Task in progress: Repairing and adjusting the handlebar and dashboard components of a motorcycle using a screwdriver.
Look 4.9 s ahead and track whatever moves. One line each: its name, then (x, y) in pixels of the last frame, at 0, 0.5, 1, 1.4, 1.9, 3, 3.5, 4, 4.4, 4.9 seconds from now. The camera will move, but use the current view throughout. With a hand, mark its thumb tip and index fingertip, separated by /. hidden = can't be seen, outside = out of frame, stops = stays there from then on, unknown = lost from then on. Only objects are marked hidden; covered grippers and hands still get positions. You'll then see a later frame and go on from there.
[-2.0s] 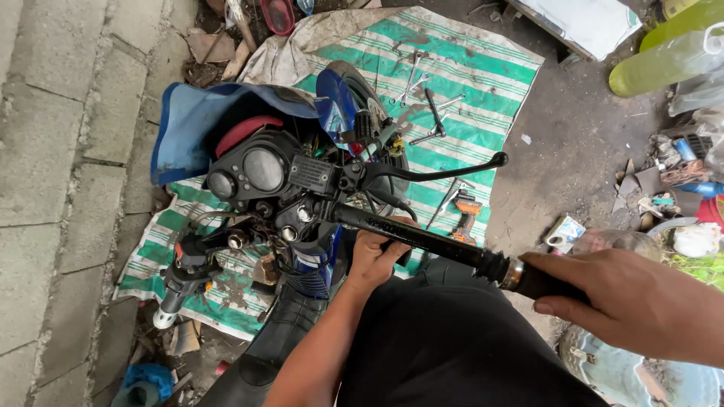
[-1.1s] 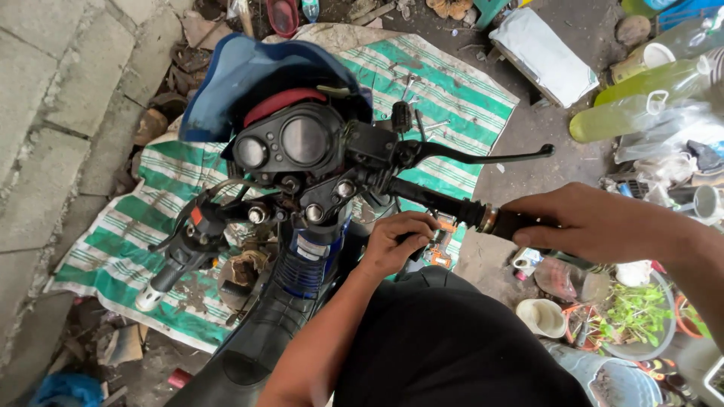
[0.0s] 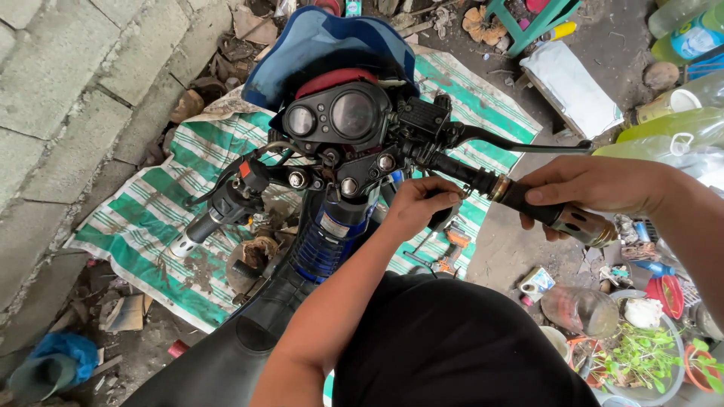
black throttle grip with metal end: (541, 206) (540, 208) (554, 215) (552, 216) (563, 223) (566, 222) (572, 222) (558, 218) (533, 207) (533, 207)
black handlebar switch housing: (442, 211) (433, 208) (427, 200) (428, 201) (428, 202) (432, 204) stops
motorcycle handlebar and dashboard assembly: (331, 151) (328, 150) (341, 162) (344, 165) (348, 169) (347, 171) (351, 170) (342, 167) (327, 153) (324, 151)
left hand: (456, 196)/(461, 195) (452, 196)/(459, 197) (445, 195)/(450, 190) (442, 196)/(451, 187) (441, 196)/(453, 188) (444, 195)/(454, 184) (443, 195)/(456, 185) (445, 198)/(456, 189) (446, 194)/(458, 187) (453, 199)/(460, 189)
right hand: (525, 198)/(523, 225) (526, 204)/(513, 220) (554, 218)/(533, 200) (548, 220)/(527, 215) (562, 229)/(544, 214) (558, 232)/(535, 216) (564, 229)/(542, 212) (551, 223)/(533, 214) (520, 208)/(506, 213) (519, 206)/(507, 202)

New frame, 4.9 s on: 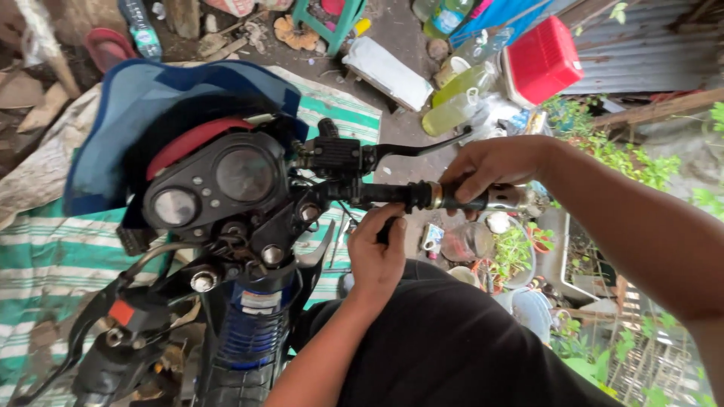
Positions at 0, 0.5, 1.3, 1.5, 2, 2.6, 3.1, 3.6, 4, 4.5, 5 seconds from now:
black handlebar switch housing: (386, 228) (390, 231) (388, 230) (389, 229) (389, 229) (393, 233) (398, 221) (399, 219) (394, 216) (397, 212) (401, 207)
left hand: (400, 219)/(402, 207) (401, 218)/(405, 205) (400, 219)/(404, 206) (401, 218)/(405, 205) (402, 217)/(406, 212) (417, 261)/(400, 210) (424, 247)/(388, 201) (413, 241)/(386, 203) (414, 234)/(379, 211) (410, 232)/(368, 217) (409, 226)/(403, 202)

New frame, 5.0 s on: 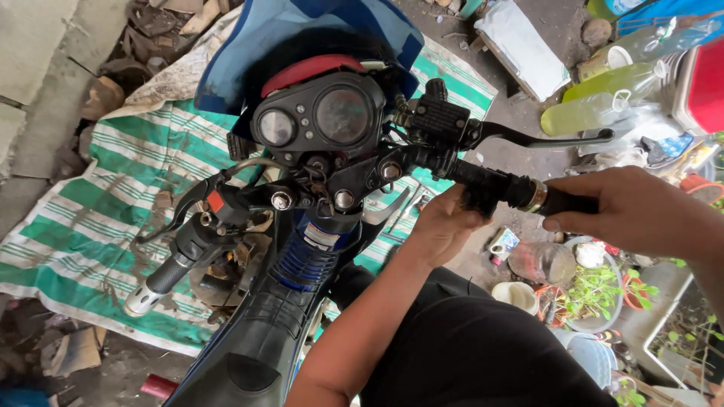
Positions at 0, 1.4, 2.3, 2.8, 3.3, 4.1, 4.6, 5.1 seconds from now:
black throttle grip with metal end: (571, 205) (570, 225) (569, 235) (580, 211) (579, 209) (579, 209) (570, 233) (566, 228)
black handlebar switch housing: (481, 196) (486, 204) (483, 216) (484, 212) (492, 195) (492, 190) (494, 188) (488, 192)
motorcycle handlebar and dashboard assembly: (317, 163) (322, 161) (327, 156) (340, 138) (330, 153) (335, 147) (322, 167) (324, 165)
left hand: (482, 219)/(486, 191) (491, 241)/(494, 231) (490, 247)/(481, 257) (495, 245)/(485, 255) (508, 226)/(497, 220) (516, 216)/(482, 201) (494, 222)/(485, 205) (482, 227)/(466, 209)
right hand: (549, 223)/(540, 203) (551, 236)/(534, 211) (549, 240)/(534, 213) (553, 168)/(507, 170) (522, 180)/(483, 178) (598, 161)/(514, 166) (588, 244)/(546, 222) (585, 240)/(544, 214)

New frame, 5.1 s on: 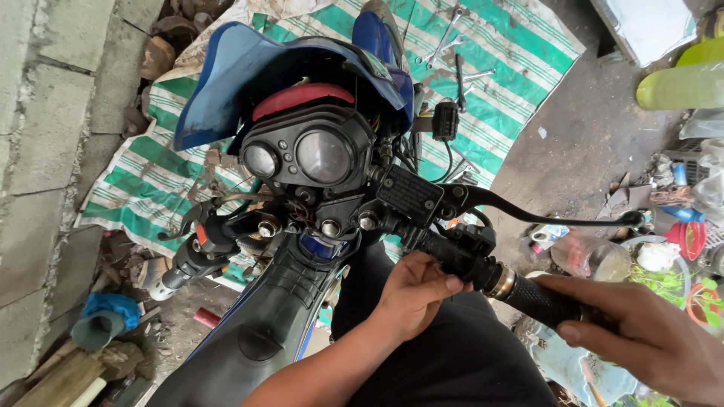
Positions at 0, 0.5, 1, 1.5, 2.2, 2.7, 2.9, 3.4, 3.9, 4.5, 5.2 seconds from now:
black handlebar switch housing: (468, 249) (467, 245) (467, 242) (464, 239) (469, 244) (475, 252) (474, 251) (476, 256) (482, 266) (474, 255) (469, 255)
left hand: (453, 286)/(441, 264) (452, 281)/(443, 262) (450, 276)/(444, 268) (447, 274)/(408, 279) (447, 280)/(403, 263) (453, 288)/(453, 266) (456, 289)/(450, 272) (455, 290)/(453, 268) (462, 306)/(472, 312) (460, 294)/(464, 297) (455, 291)/(482, 231)
right hand: (562, 326)/(533, 278) (565, 322)/(530, 274) (561, 322)/(526, 274) (552, 321)/(521, 272) (544, 319)/(520, 268) (552, 327)/(523, 278) (554, 329)/(523, 280) (560, 331)/(531, 284) (576, 331)/(553, 286) (552, 330)/(528, 275) (545, 347)/(531, 280)

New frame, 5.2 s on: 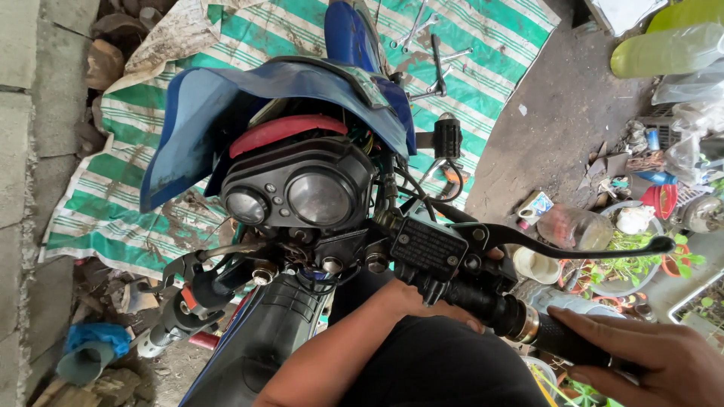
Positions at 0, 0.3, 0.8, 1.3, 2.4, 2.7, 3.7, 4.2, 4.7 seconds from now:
black throttle grip with metal end: (571, 343) (571, 343) (568, 340) (559, 337) (557, 337) (561, 335) (560, 329) (565, 341) (560, 336)
black handlebar switch housing: (489, 285) (489, 285) (486, 281) (478, 280) (476, 281) (477, 278) (475, 280) (472, 272) (477, 278)
left hand: (479, 326)/(499, 257) (480, 325)/(483, 335) (479, 329)/(498, 258) (470, 321)/(468, 328) (462, 319)/(466, 320) (465, 318)/(464, 313) (471, 322)/(421, 328) (464, 315)/(427, 276) (440, 292)/(419, 304)
right hand: (575, 373)/(554, 304) (568, 379)/(555, 308) (566, 365)/(553, 294) (550, 364)/(544, 296) (550, 364)/(537, 296) (556, 366)/(530, 308) (553, 352)/(542, 287) (600, 356)/(539, 279) (513, 267)/(458, 252)

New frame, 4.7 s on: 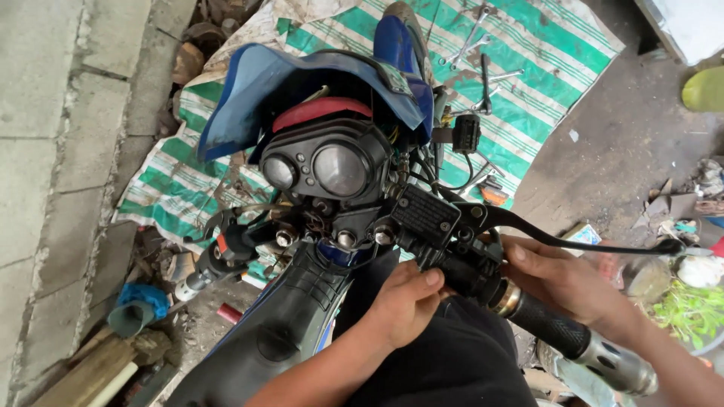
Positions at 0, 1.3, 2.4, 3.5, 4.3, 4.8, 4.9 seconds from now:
black handlebar switch housing: (475, 266) (472, 245) (466, 260) (476, 246) (467, 261) (469, 214) (469, 214)
motorcycle handlebar and dashboard assembly: (324, 206) (317, 196) (310, 204) (318, 200) (307, 232) (316, 205) (315, 207)
left hand: (439, 277)/(418, 287) (452, 241)/(452, 246) (432, 261)/(438, 265) (418, 269)/(387, 240) (396, 320)/(386, 290) (366, 388)/(367, 360) (365, 393)/(367, 367)
right hand: (505, 251)/(458, 237) (501, 219)/(488, 232) (509, 233)/(449, 258) (516, 220)/(464, 234) (504, 231)/(453, 243) (498, 224)/(472, 215) (491, 228)/(472, 220)

